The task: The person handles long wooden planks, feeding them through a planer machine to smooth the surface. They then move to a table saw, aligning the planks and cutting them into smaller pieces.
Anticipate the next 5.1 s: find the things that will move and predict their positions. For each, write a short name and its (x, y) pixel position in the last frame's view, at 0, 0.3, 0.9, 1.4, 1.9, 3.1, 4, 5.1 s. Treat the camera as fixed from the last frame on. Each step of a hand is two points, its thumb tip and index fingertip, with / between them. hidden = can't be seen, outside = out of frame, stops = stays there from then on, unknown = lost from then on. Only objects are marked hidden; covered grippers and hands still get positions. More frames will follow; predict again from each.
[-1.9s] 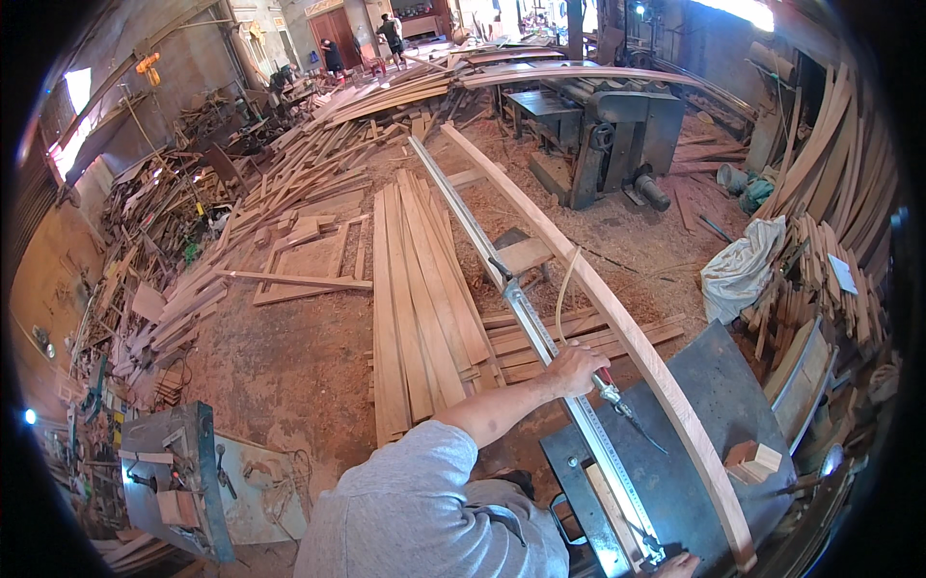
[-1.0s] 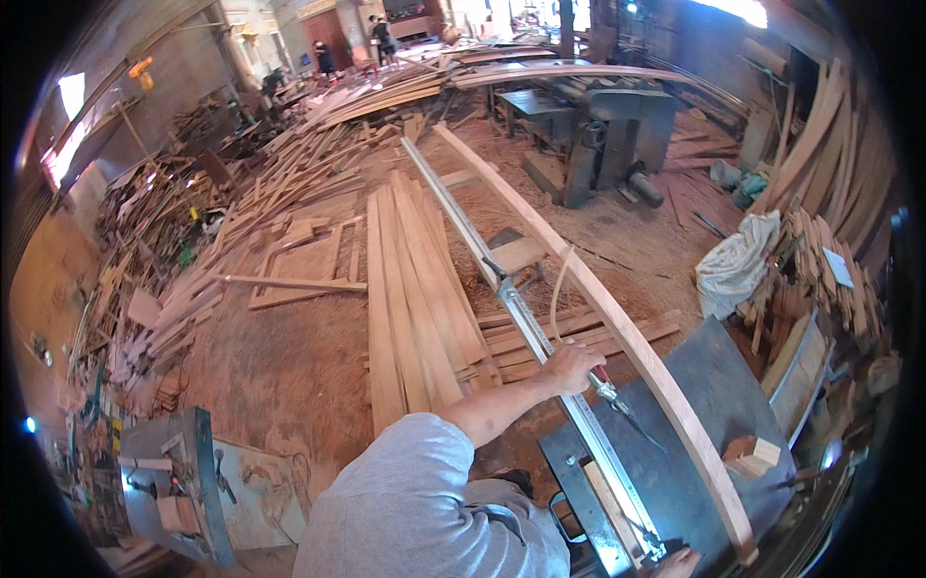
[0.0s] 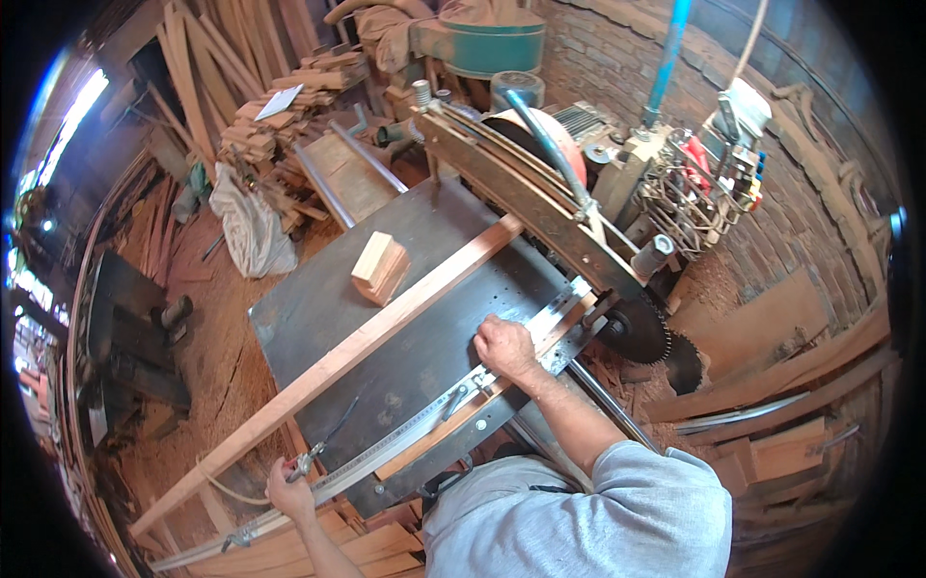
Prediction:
right hand: (480, 336)/(489, 337) (477, 336)/(486, 337) (476, 335)/(487, 338) (476, 336)/(485, 338) (475, 335)/(487, 338) (473, 335)/(481, 337) (489, 317)/(501, 320) (487, 323)/(500, 327)

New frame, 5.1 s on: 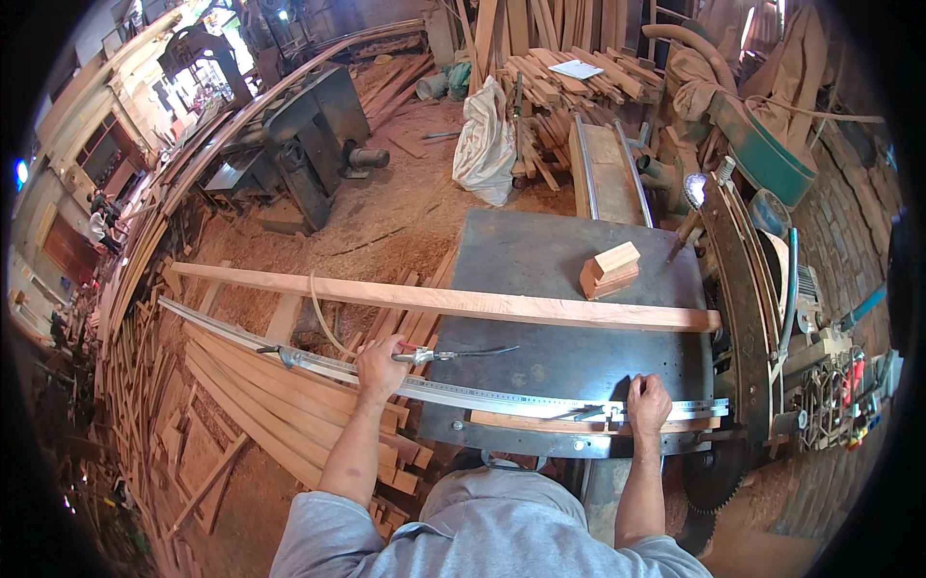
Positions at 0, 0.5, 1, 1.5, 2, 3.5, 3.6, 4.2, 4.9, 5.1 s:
air blow gun with hose: (424, 355) (553, 360) (610, 335) stops
left hand: (401, 357)/(401, 339) (529, 361)/(530, 354) (434, 485)/(428, 486) outside outside outside outside outside outside outside
right hand: (640, 376)/(645, 387) (664, 364)/(660, 368) (626, 353)/(635, 347) (533, 350)/(550, 349) (529, 333)/(549, 334) (534, 328)/(545, 333) (535, 330)/(546, 334) (531, 322)/(544, 328) stops

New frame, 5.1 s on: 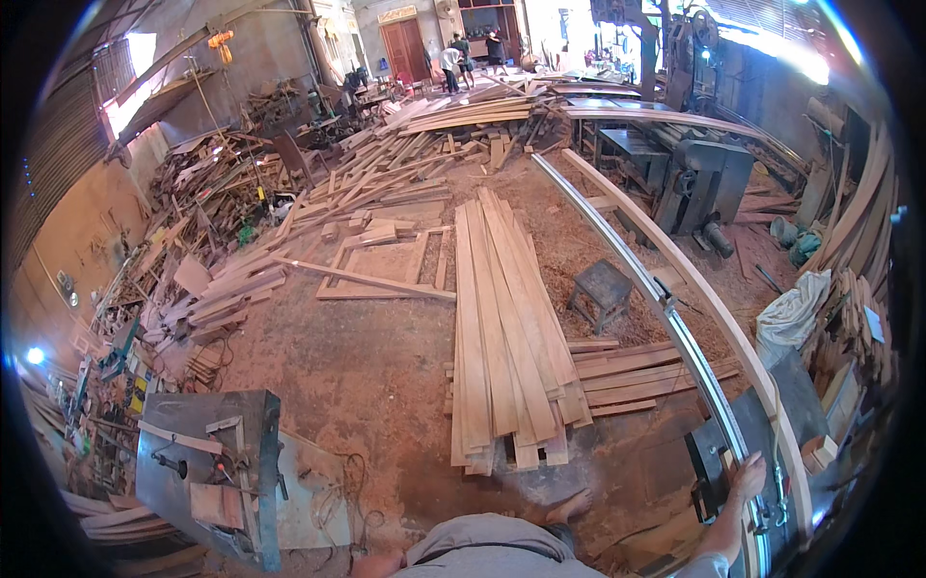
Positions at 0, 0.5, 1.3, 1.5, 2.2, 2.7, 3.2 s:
left hand: outside/(421, 562) outside/(426, 558) (458, 572)/(467, 552) (459, 572)/(468, 552) (457, 571)/(465, 555) (449, 570)/(457, 557) outside
right hand: (760, 451)/(755, 465) (761, 452)/(757, 464) (757, 450)/(752, 464) (758, 450)/(755, 462) (758, 450)/(755, 460) (752, 446)/(755, 455) (751, 447)/(775, 444)

